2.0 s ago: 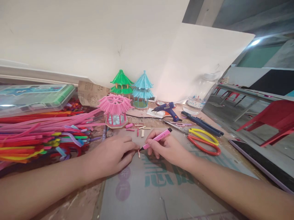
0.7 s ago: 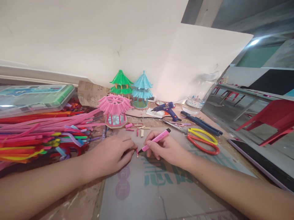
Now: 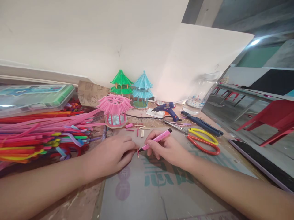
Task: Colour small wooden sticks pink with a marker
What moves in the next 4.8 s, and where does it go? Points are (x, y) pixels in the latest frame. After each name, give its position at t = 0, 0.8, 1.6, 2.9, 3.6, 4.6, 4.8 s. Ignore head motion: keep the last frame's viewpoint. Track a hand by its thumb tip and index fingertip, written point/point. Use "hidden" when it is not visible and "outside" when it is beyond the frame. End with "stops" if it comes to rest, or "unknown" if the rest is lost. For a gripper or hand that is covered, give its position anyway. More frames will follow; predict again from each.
left hand: (132, 151)/(136, 154) (129, 151)/(136, 154) (130, 151)/(138, 153) (130, 152)/(138, 154) (130, 152)/(140, 153) (134, 156)/(138, 152) (135, 155)/(138, 152)

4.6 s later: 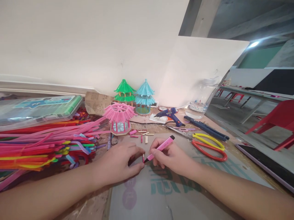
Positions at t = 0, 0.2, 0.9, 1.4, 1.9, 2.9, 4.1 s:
left hand: (140, 163)/(143, 159) (140, 162)/(143, 159) (139, 162)/(143, 156) (143, 165)/(143, 166) (143, 165)/(143, 166) (142, 165)/(141, 168) (142, 164)/(138, 168)
right hand: (147, 153)/(152, 155) (147, 148)/(151, 151) (147, 147)/(151, 150) (148, 146)/(151, 148) (147, 145)/(150, 149) (148, 145)/(151, 148) (146, 147)/(150, 151)

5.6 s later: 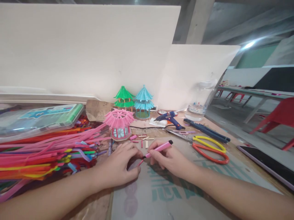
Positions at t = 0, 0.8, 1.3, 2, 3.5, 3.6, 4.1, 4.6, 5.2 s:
pink marker: (158, 150) (160, 150) (163, 146) (163, 146) (158, 156) stops
left hand: (135, 168)/(141, 162) (137, 164)/(135, 166) (137, 167)/(145, 162) (130, 169)/(148, 162) (138, 168)/(138, 163) (138, 167)/(138, 164) (142, 160)/(139, 163) stops
right hand: (147, 151)/(150, 155) (148, 151)/(151, 155) (152, 146)/(154, 151) (153, 144)/(154, 150) (145, 160)/(148, 163) stops

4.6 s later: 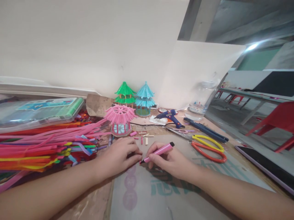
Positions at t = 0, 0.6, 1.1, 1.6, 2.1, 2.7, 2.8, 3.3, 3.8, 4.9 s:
left hand: (141, 156)/(139, 158) (141, 156)/(139, 158) (141, 155)/(139, 159) (141, 155)/(138, 158) (141, 155)/(138, 159) (139, 155)/(140, 157) (139, 155)/(140, 158) (139, 155)/(138, 159) (139, 156)/(137, 159) (140, 172)/(136, 157)

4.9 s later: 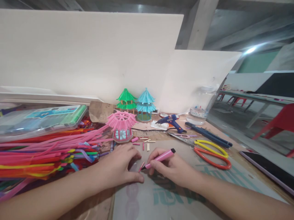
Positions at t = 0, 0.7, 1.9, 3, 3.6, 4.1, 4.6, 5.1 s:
pink marker: (159, 159) (161, 153) (160, 155) (161, 157) (160, 154) (160, 153) (159, 153) (161, 154)
left hand: (142, 179)/(138, 164) (138, 171)/(141, 165) (140, 170)/(141, 166) (141, 171)/(140, 166) (143, 170)/(140, 170) (144, 172)/(140, 175) stops
right hand: (146, 164)/(149, 166) (150, 155)/(152, 159) (148, 158)/(151, 161) (149, 160)/(152, 163) (148, 157)/(151, 161) stops

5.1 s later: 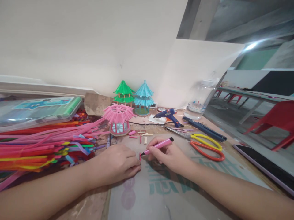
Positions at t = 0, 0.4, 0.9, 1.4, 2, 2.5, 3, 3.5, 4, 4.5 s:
pink marker: (158, 147) (163, 138) hidden hidden (166, 144) (167, 144) (170, 136) (164, 140) (163, 147) (162, 147)
small wooden stick coloured pink: (140, 157) (139, 146) (137, 135) hidden hidden hidden hidden (132, 139) stops
small plain wooden stick: (145, 140) (145, 140) (145, 140) (145, 140) (145, 140) (145, 139) (145, 159) stops
left hand: (140, 164)/(136, 167) (138, 163)/(135, 163) (131, 143)/(136, 144) (129, 146)/(130, 145) (144, 142)/(146, 139) (143, 142)/(145, 137) (144, 160)/(143, 154) (135, 164)/(140, 168) (135, 169)/(146, 170) (136, 169)/(147, 170)
right hand: (146, 148)/(148, 151) (153, 136)/(153, 142) unknown

